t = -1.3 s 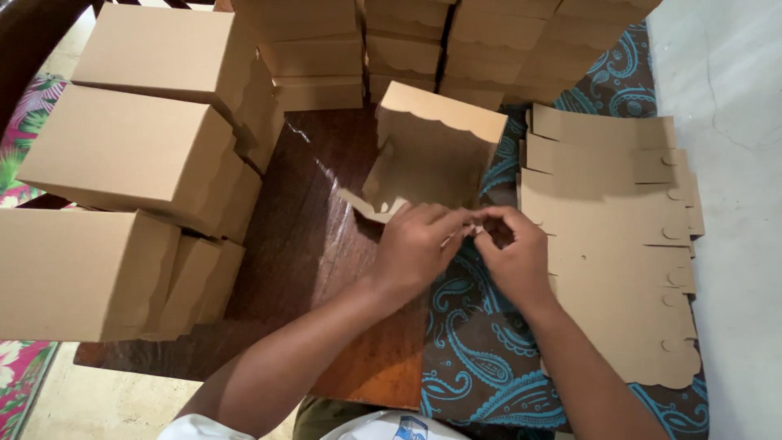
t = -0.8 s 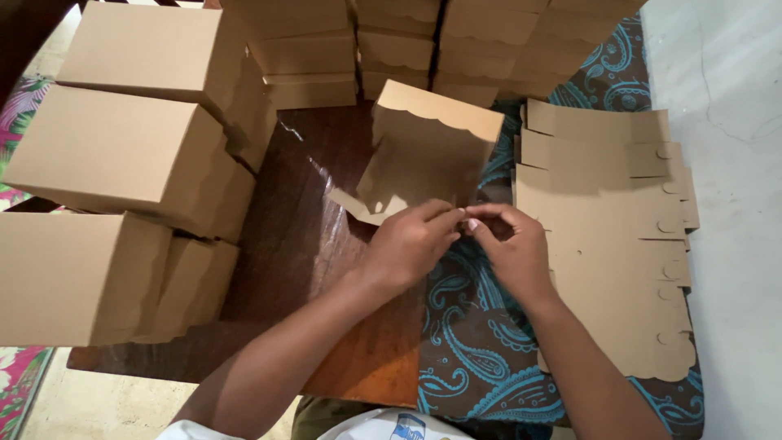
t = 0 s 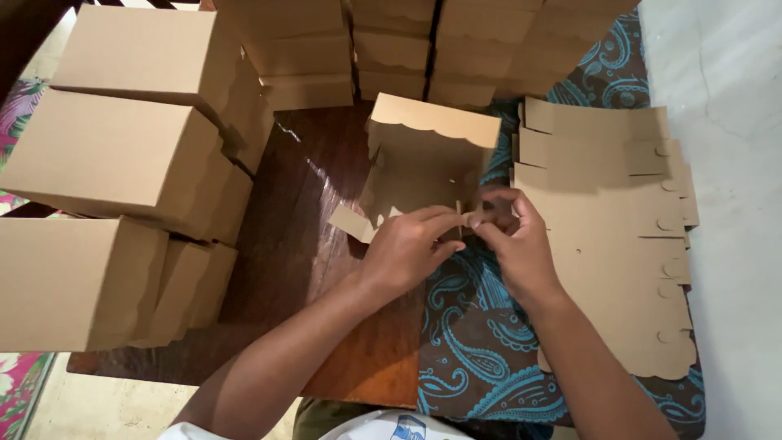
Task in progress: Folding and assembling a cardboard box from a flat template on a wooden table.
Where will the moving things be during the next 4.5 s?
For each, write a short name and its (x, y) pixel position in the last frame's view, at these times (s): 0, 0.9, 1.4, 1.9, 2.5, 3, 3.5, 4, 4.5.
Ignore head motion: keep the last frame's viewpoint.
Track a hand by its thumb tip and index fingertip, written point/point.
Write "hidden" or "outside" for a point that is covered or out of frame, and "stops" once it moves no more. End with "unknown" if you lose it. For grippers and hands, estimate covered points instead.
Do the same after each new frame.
partly folded cardboard box with scalloped lid: (426, 167) (429, 181) (421, 177) (421, 185) (423, 181) (421, 186) (424, 186) (429, 184) (431, 190)
left hand: (460, 245)/(465, 219) (456, 230)/(456, 210) (455, 226)/(457, 213) (455, 222)/(458, 208) (454, 230)/(458, 217) (454, 220)/(463, 208) (451, 219)/(459, 211) (455, 222)/(466, 207) (468, 235)/(468, 214)
right hand: (472, 220)/(485, 192) (464, 224)/(481, 202) (465, 219)/(478, 211) (461, 222)/(474, 215) (464, 224)/(479, 216) stops

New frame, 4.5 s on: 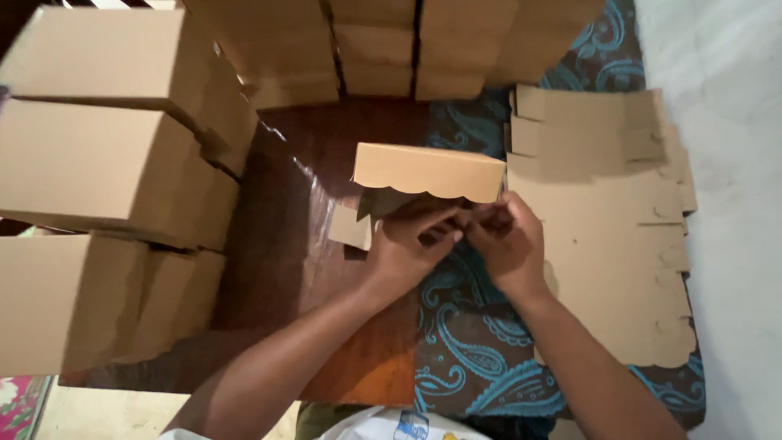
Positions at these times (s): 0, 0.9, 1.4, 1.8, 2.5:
partly folded cardboard box with scalloped lid: (423, 188) (433, 195) (412, 184) (420, 196) (403, 189)
left hand: (461, 234)/(460, 212) (461, 237)/(455, 218) (445, 221)/(448, 209) (453, 217)/(436, 201) (439, 220)/(432, 207)

